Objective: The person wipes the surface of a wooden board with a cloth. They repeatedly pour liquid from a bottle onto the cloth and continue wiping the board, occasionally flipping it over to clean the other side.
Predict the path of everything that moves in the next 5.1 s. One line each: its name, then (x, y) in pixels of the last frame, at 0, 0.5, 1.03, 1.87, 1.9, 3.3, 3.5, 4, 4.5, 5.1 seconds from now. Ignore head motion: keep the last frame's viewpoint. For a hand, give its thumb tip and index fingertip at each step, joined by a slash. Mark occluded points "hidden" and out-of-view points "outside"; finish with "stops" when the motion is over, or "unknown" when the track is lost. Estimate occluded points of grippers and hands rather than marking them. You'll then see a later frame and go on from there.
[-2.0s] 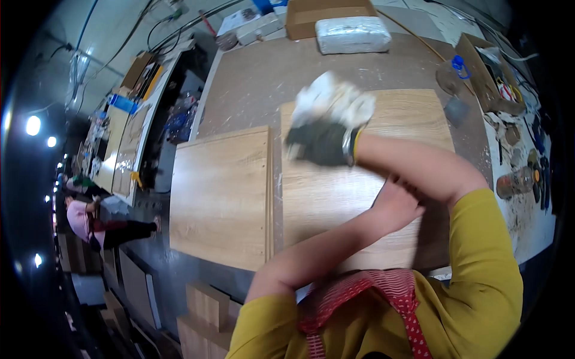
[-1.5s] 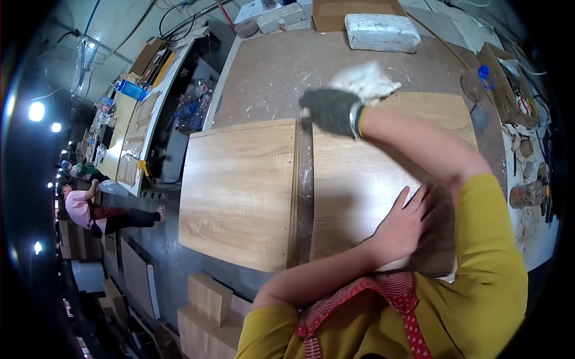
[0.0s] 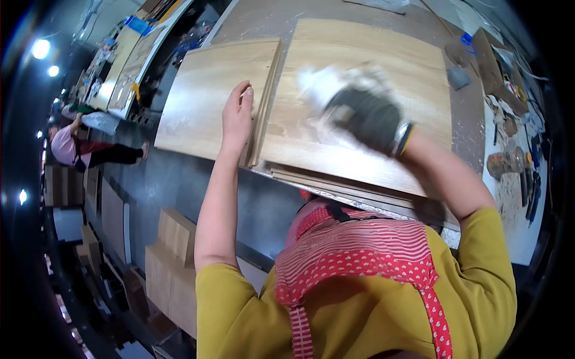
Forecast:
stained white cloth: (337, 86) (481, 147) (421, 265) (476, 208) (475, 205) (347, 148) (392, 145) (467, 213) (454, 160) (435, 64)
light wooden board: (364, 108) (377, 105) (369, 89) (394, 145) (385, 140) (367, 114) (356, 119) (371, 113) (373, 105) (371, 102)
left hand: (248, 92)/(245, 84) (344, 32)/(338, 10) (376, 14)/(361, 9) (354, 221)/(398, 219) (352, 213)/(393, 211) (342, 70)/(349, 50) (340, 71)/(348, 51) (333, 71)/(343, 54) (421, 113)/(428, 90) (423, 119)/(430, 97)
right hand: (344, 122)/(340, 116) (448, 162)/(451, 156) (444, 270)/(442, 264) (497, 205)/(500, 196) (498, 203)/(501, 193) (293, 171)/(289, 156) (329, 167)/(335, 147) (457, 214)/(467, 205) (426, 179)/(428, 165) (432, 68)/(438, 63)

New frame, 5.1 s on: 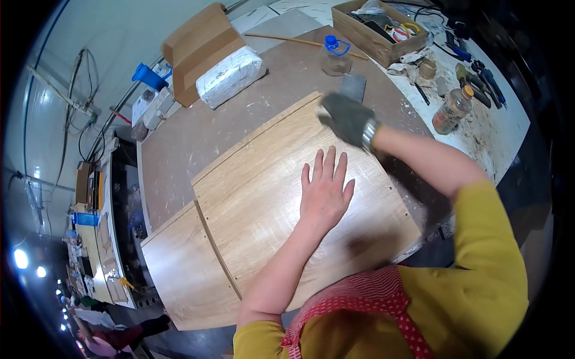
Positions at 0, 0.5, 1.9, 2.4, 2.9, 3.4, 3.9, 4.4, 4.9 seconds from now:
stained white cloth: (323, 111) (343, 67) (246, 124) (225, 199) (224, 260) (229, 268) (238, 270) (245, 265) (250, 219)
light wooden board: (301, 197) (303, 194) (298, 205) (304, 206) (296, 187) (297, 181) (301, 180) (300, 185) (297, 205)
left hand: (352, 183)/(342, 155) (354, 184)/(346, 157) (311, 217)/(297, 193) (371, 254)/(360, 227) (367, 248)/(354, 224) (362, 247)/(352, 227) (367, 245)/(361, 222) (366, 241)/(356, 220) (260, 270)/(254, 259)
right hand: (325, 119)/(325, 105) (300, 99)/(298, 90) (197, 156)/(197, 144) (235, 249)/(224, 245) (259, 308)/(252, 305) (262, 315)/(256, 314) (262, 316)/(259, 312) (267, 312)/(258, 306) (241, 208)/(218, 198)

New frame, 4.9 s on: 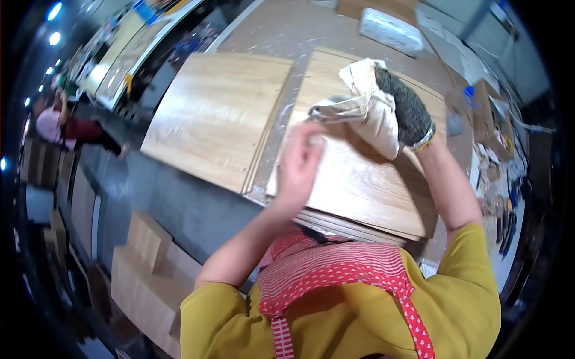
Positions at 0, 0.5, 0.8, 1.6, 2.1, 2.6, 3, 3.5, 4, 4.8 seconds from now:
stained white cloth: (367, 106) (439, 202) (444, 264) (457, 247) (457, 265) (468, 249) (465, 255) (460, 273) (470, 235) (271, 135)
plastic bottle with orange cap: (497, 205) (497, 205) (497, 205) (497, 205) (487, 224) (487, 214) (481, 216) (489, 208) stops
left hand: (330, 146)/(330, 135) (463, 177)/(458, 178) (499, 245)/(497, 239) (481, 212)/(481, 198) (475, 225)/(491, 215) (481, 211)/(492, 220) (477, 210)/(486, 220) (483, 217)/(491, 198) (424, 93)/(423, 80) (320, 90)/(330, 86)
right hand: (374, 93)/(363, 71) (463, 211)/(468, 195) (467, 258)/(468, 242) (458, 256)/(456, 240) (454, 271)/(456, 261) (472, 260)/(472, 244) (469, 268)/(469, 251) (458, 287)/(459, 275) (471, 257)/(470, 240) (286, 178)/(282, 165)

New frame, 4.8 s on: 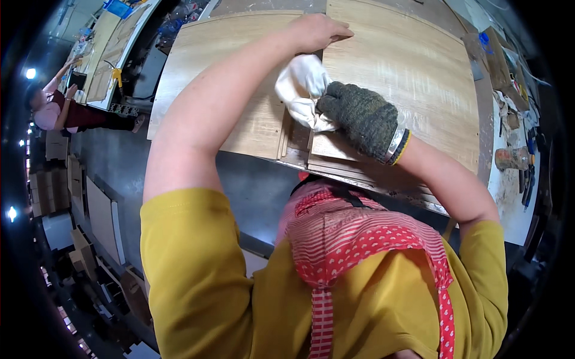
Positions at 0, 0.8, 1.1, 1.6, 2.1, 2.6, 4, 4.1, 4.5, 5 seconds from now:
stained white cloth: (303, 90) (369, 93) (354, 156) (467, 149) (487, 199) (474, 77) outside outside outside (406, 2)
light wooden board: (400, 90) (398, 87) (395, 90) (378, 102) (400, 102) (402, 94) (377, 95) (380, 96) stops
left hand: (342, 38)/(351, 34) (330, 37)/(348, 32) (342, 32)/(348, 28) (388, 49)/(390, 32) (391, 51)/(395, 34) (436, 115)/(442, 85) (443, 122)/(449, 97) (443, 120)/(450, 97) (442, 120)/(446, 102) (445, 123)/(450, 101)
right hand: (328, 136)/(320, 122) (362, 135)/(356, 115) (376, 172)/(370, 152) (433, 169)/(441, 156) (487, 187)/(492, 184) (466, 99)/(467, 91) (358, 3)/outside outside outside (416, 22)/(411, 11)

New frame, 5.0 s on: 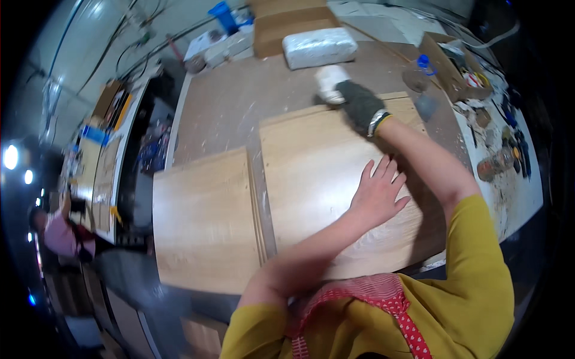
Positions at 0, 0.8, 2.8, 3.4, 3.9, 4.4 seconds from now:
stained white cloth: (331, 83) (247, 249) (412, 231) (281, 283) (288, 274) (438, 193)
light wooden board: (341, 184) (348, 185) (288, 197) (196, 245) (207, 226) (214, 227)
left hand: (406, 200)/(406, 173) (406, 231)/(405, 204) (160, 201)/(171, 200) (128, 248)/(136, 252) (143, 227)/(149, 234) (166, 225)/(156, 214)
right hand: (348, 102)/(340, 90) (256, 250)/(249, 248) (413, 234)/(408, 216) (253, 275)/(258, 263) (258, 266)/(269, 249) (455, 200)/(446, 182)

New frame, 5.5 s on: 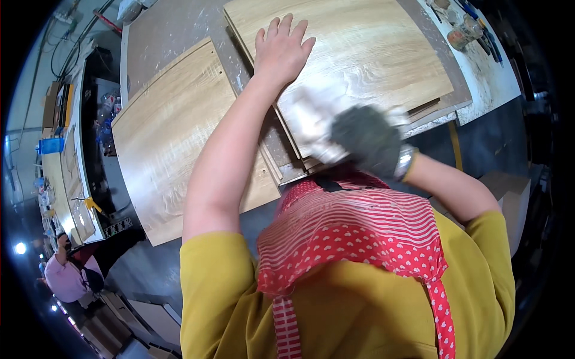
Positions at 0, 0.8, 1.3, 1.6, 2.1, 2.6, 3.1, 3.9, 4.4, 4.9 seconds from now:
stained white cloth: (319, 127) (351, 98) (396, 71) (464, 74) (450, 43) outside outside (384, 4) outside outside
left hand: (308, 41)/(300, 22) (307, 42)/(301, 22) (297, 46)/(294, 25) (293, 48)/(291, 26) (381, 40)/(374, 18) (387, 45)/(380, 21) (390, 48)/(385, 24) outside outside outside
right hand: (342, 153)/(334, 139) (360, 141)/(360, 120) (392, 107)/(393, 89) (452, 83)/(454, 74) (444, 59)/(440, 48) outside outside (390, 20)/(383, 9) outside outside

